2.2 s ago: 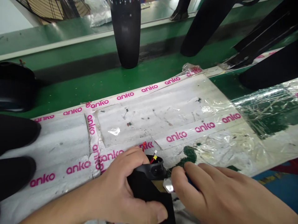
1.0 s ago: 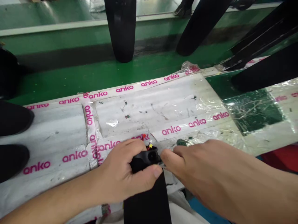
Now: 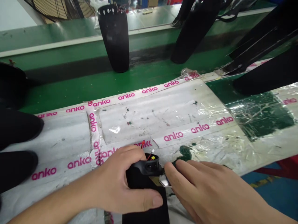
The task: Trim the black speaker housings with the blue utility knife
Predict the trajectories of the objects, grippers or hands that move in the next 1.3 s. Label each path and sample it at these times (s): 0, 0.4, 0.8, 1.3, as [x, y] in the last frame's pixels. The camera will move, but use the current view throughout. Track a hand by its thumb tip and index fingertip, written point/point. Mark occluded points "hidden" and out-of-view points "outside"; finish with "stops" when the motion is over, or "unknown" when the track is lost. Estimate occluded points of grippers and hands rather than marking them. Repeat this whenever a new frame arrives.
black speaker housing: [145, 191] [145, 188] [144, 197] [132, 202]
left hand: [163, 201]/[143, 178] [170, 197]/[140, 177] [160, 175]/[132, 174] [129, 203]/[128, 171]
right hand: [187, 183]/[170, 178] [187, 186]/[170, 178] [186, 181]/[173, 184] unknown

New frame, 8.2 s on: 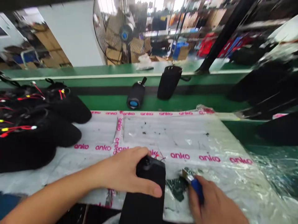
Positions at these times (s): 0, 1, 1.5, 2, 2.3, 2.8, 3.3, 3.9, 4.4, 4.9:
blue utility knife: hidden [195, 208] [191, 201] [190, 202] [189, 202] [186, 197] [181, 211] stops
black speaker housing: [145, 194] [165, 187] [160, 182] [161, 183] [162, 183] [160, 191] [159, 198] [159, 196] [159, 190] [157, 192]
left hand: [164, 196]/[149, 167] [171, 209]/[192, 164] [168, 204]/[183, 167] [166, 202]/[184, 168] [165, 198]/[184, 167] [166, 198]/[181, 168] [163, 203]/[173, 173] [168, 203]/[173, 173] [169, 197]/[171, 172] [169, 198]/[172, 171]

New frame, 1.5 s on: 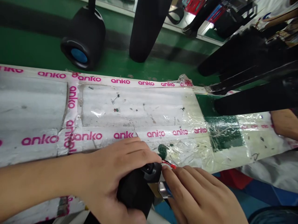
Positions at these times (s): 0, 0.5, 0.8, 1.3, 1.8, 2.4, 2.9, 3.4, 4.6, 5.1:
blue utility knife: [166, 191] [165, 191] [164, 192] [160, 184] [155, 204] [153, 203] [151, 196] [152, 194] [159, 197] [155, 201]
black speaker housing: [136, 195] [137, 196] [138, 197] [134, 203] [132, 218] [133, 213] [132, 200] [130, 208] [131, 205] [128, 212]
left hand: [145, 219]/[171, 173] [141, 213]/[174, 176] [140, 207]/[174, 174] [140, 199]/[164, 167] [137, 212]/[154, 177] [144, 213]/[153, 174] [145, 201]/[150, 169] [145, 205]/[153, 172] [146, 207]/[150, 170] [149, 211]/[154, 177]
right hand: [173, 181]/[160, 170] [173, 183]/[160, 171] [175, 186]/[161, 172] [177, 191]/[164, 188] [165, 200]/[153, 184] [172, 198]/[156, 184] [164, 194]/[157, 187] [165, 202]/[163, 193] [163, 199]/[158, 191] [171, 205]/[164, 214]

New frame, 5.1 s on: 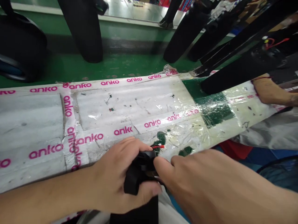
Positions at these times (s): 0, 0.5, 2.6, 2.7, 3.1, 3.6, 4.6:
blue utility knife: [161, 180] hidden hidden hidden [171, 190] [167, 186] [166, 183]
black speaker housing: [137, 190] [137, 204] [145, 203] [145, 202] [146, 202] [149, 199] [149, 194]
left hand: [155, 186]/[154, 157] [152, 196]/[151, 161] [165, 216]/[144, 175] [163, 214]/[146, 176] [163, 216]/[159, 184] [169, 213]/[158, 185] [179, 204]/[160, 179]

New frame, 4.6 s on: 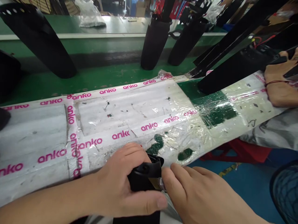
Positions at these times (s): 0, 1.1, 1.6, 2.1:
blue utility knife: [162, 184] hidden [184, 198] [168, 195]
black speaker housing: [141, 193] [137, 198] [153, 200] [138, 208]
left hand: [168, 202]/[153, 178] [144, 184]/[132, 176] [150, 209]/[145, 162] [159, 203]/[132, 180]

